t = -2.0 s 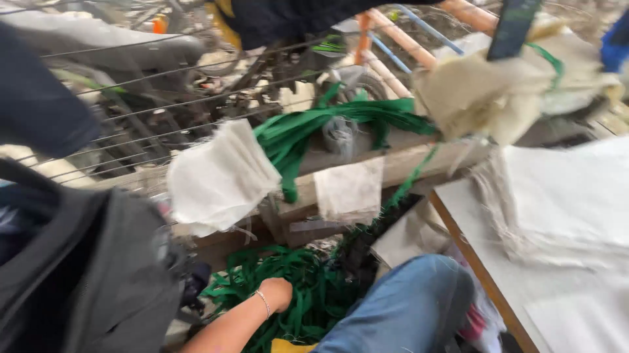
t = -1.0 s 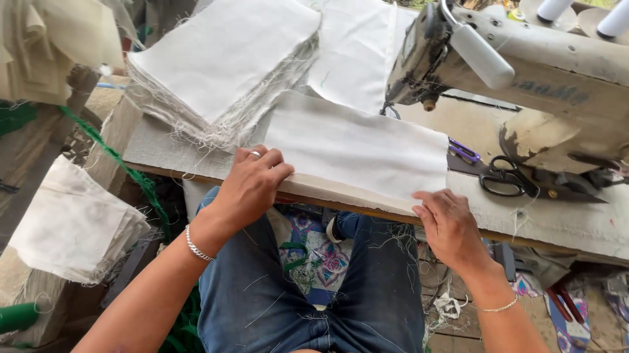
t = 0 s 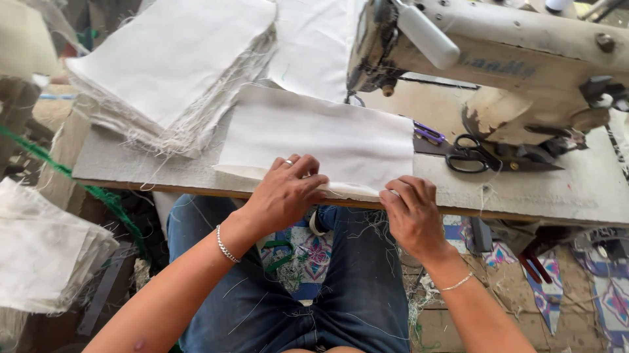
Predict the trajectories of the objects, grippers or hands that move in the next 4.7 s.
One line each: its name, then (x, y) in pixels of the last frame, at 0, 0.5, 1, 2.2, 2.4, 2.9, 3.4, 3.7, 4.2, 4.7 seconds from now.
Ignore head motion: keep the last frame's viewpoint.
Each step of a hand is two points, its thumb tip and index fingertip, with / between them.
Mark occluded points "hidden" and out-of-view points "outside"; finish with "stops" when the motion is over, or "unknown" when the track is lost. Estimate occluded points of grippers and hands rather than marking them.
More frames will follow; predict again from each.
white fabric panel: (319, 144) (324, 144) (321, 145) (288, 180) (296, 173) (303, 181) (302, 172) (307, 167) (307, 189) (308, 192)
left hand: (328, 196)/(321, 189) (291, 184)/(292, 168) (269, 180)/(269, 178) (335, 175)/(344, 166) (336, 175)/(349, 160) (345, 155)/(350, 132) (344, 142)/(350, 125) (349, 231)/(328, 218) (348, 258)/(353, 273) (335, 274)/(343, 275)
right hand: (381, 199)/(381, 196) (392, 197)/(388, 194) (393, 198)/(391, 198) (336, 176)/(336, 160) (336, 174)/(340, 148) (344, 154)/(345, 122) (346, 141)/(350, 115) (367, 210)/(365, 209) (345, 238)/(343, 243) (341, 267)/(343, 284)

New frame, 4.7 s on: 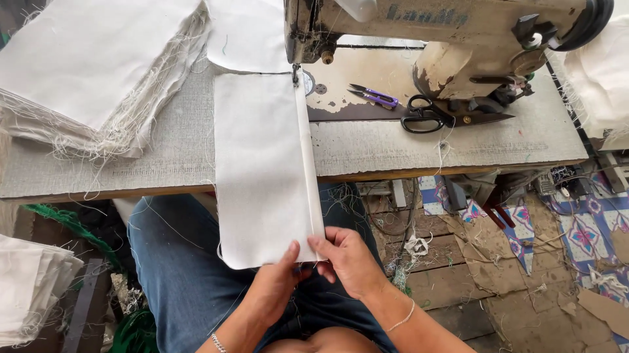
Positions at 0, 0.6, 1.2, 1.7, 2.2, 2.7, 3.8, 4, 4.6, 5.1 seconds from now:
white fabric panel: (265, 171) (251, 169) (258, 168) (264, 155) (257, 101) (255, 78) (244, 12) stops
white fabric panel: (98, 49) (98, 49) (98, 49) (98, 49) (98, 49) (98, 49) (98, 49) (98, 49) (91, 29) (199, 137)
left hand: (303, 247)/(313, 247) (311, 264)/(306, 275) (284, 182)/(298, 162) (289, 185)/(305, 170) (289, 158)/(301, 148) (288, 158)/(299, 146) (284, 96)/(291, 83) (215, 55)/(217, 42) (110, 50)/(116, 58) (204, 182)/(210, 184)
right hand: (309, 239)/(313, 256) (309, 249)/(295, 238) (314, 253)/(301, 245) (320, 236)/(305, 229) (306, 174)/(295, 166) (300, 171)/(297, 151) (289, 112)/(296, 88) (288, 115)/(297, 87) (291, 110)/(296, 80) (254, 185)/(255, 148)

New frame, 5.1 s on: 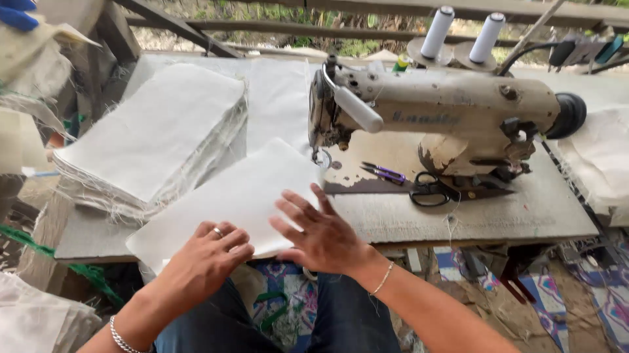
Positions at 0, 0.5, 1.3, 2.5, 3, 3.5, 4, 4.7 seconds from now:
white fabric panel: (231, 204) (305, 202) (291, 198) (307, 199) (306, 198) (259, 245) (274, 222) (277, 220)
left hand: (233, 246)/(238, 249) (278, 256)/(283, 234) (278, 250)/(288, 228) (241, 244)/(253, 241) (240, 232)/(243, 226) (250, 307)/(251, 300) (303, 214)/(316, 199) (303, 195)/(315, 180)
right hand: (278, 251)/(281, 217) (353, 236)/(346, 227) (344, 234)/(346, 229) (376, 235)/(375, 236) (376, 225)/(377, 222) (328, 215)/(326, 213) (313, 209)/(311, 191) (312, 188)/(309, 170)

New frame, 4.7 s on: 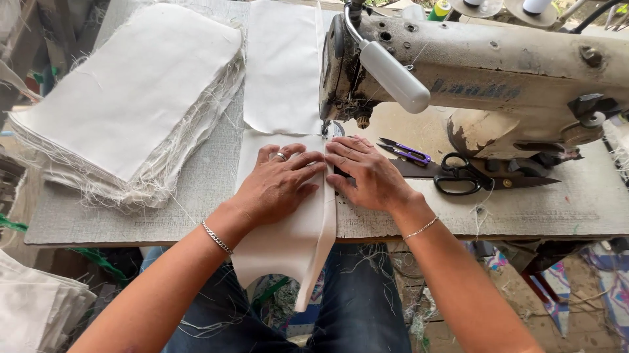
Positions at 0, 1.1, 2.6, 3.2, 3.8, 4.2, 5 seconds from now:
white fabric panel: (283, 214) (285, 227) (280, 233) (287, 217) (286, 162) (285, 157) (284, 85)
left hand: (314, 182)/(328, 166) (337, 321)/(345, 340) (316, 240)/(330, 219) (318, 262)/(335, 239) (317, 340)/(276, 333) (317, 256)/(332, 226) (314, 171)/(327, 154)
right hand: (324, 176)/(322, 154) (331, 298)/(333, 309) (342, 352)/(330, 341) (340, 315)/(329, 309) (334, 236)/(330, 233) (331, 254)/(328, 230) (318, 190)/(326, 159)

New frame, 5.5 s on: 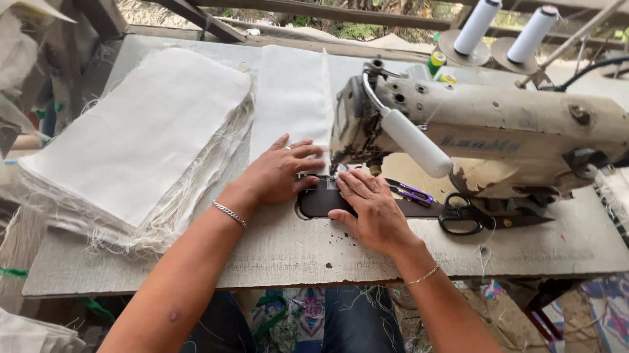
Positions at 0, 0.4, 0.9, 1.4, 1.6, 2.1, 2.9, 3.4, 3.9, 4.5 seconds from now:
white fabric panel: (143, 132) (143, 132) (144, 133) (181, 152) (247, 233) (275, 261) (312, 232) (311, 236) stops
left hand: (320, 179)/(328, 164) (315, 159)/(310, 165) (190, 128)/(180, 125) (227, 167)/(228, 167) (287, 295)/(289, 246) (240, 306)/(278, 273) (252, 274)/(256, 266) (288, 296)/(297, 283) (282, 286)/(290, 282) (232, 278)/(242, 271)
right hand: (329, 214)/(336, 179) (328, 212)/(334, 181) (327, 210)/(335, 181) (315, 247)/(328, 207) (307, 303)/(300, 275) (314, 307)/(312, 289) (370, 274)/(368, 272) (370, 281)/(369, 274) (380, 284)/(376, 279) (389, 277)/(383, 275)

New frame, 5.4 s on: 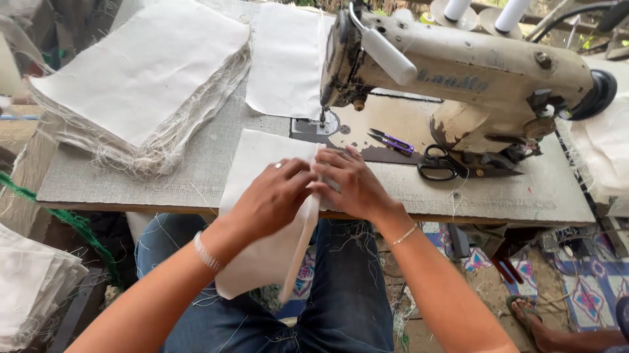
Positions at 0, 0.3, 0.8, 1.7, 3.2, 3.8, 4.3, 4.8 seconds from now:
white fabric panel: (267, 211) (280, 185) (285, 192) (286, 175) (283, 202) (281, 202) (280, 199) (287, 201)
left hand: (307, 195)/(310, 193) (316, 176)/(328, 163) (319, 162)/(329, 146) (317, 248)/(309, 239) (310, 287)/(306, 296) (312, 288)/(319, 298) (303, 288)/(303, 307) (215, 271)/(205, 266)
right hand: (312, 181)/(312, 169) (318, 178)/(321, 157) (320, 161)/(320, 139) (332, 241)/(331, 232) (329, 273)/(316, 265) (324, 273)/(318, 263) (333, 301)/(318, 287) (331, 294)/(321, 286)

